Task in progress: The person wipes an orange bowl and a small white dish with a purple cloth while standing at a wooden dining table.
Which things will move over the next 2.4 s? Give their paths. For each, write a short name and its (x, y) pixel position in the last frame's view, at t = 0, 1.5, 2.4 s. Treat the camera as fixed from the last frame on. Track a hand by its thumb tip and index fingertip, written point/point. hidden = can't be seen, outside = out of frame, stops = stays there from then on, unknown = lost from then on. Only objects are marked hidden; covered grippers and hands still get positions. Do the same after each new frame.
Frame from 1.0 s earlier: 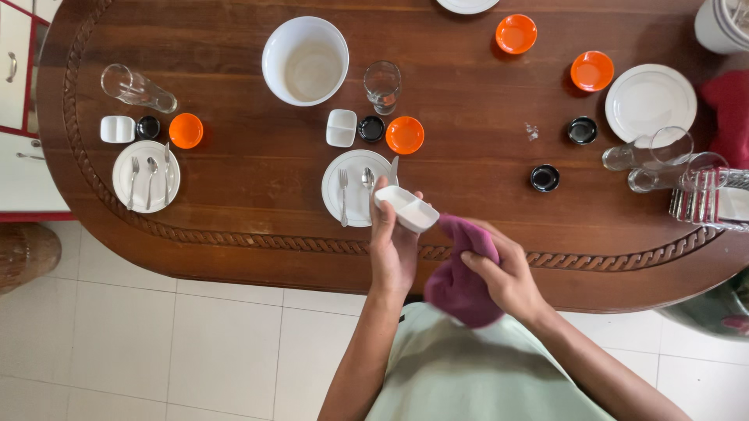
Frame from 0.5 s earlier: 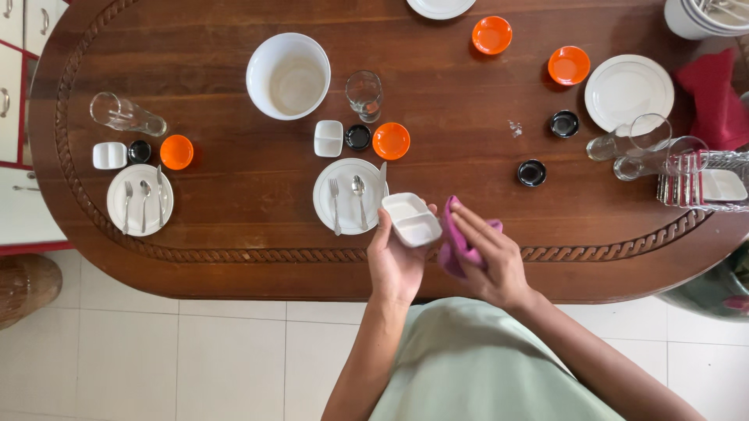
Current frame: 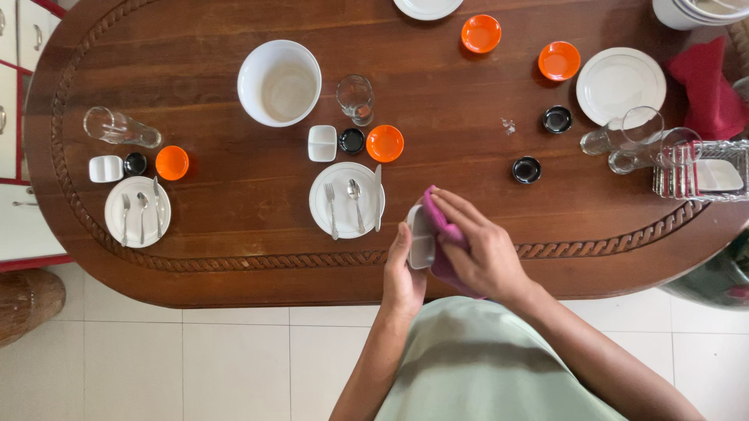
purple cloth: (446, 240) (443, 252) (456, 273)
right hand: (445, 240)/(432, 198) (439, 263)/(424, 220) (445, 290)/(425, 254)

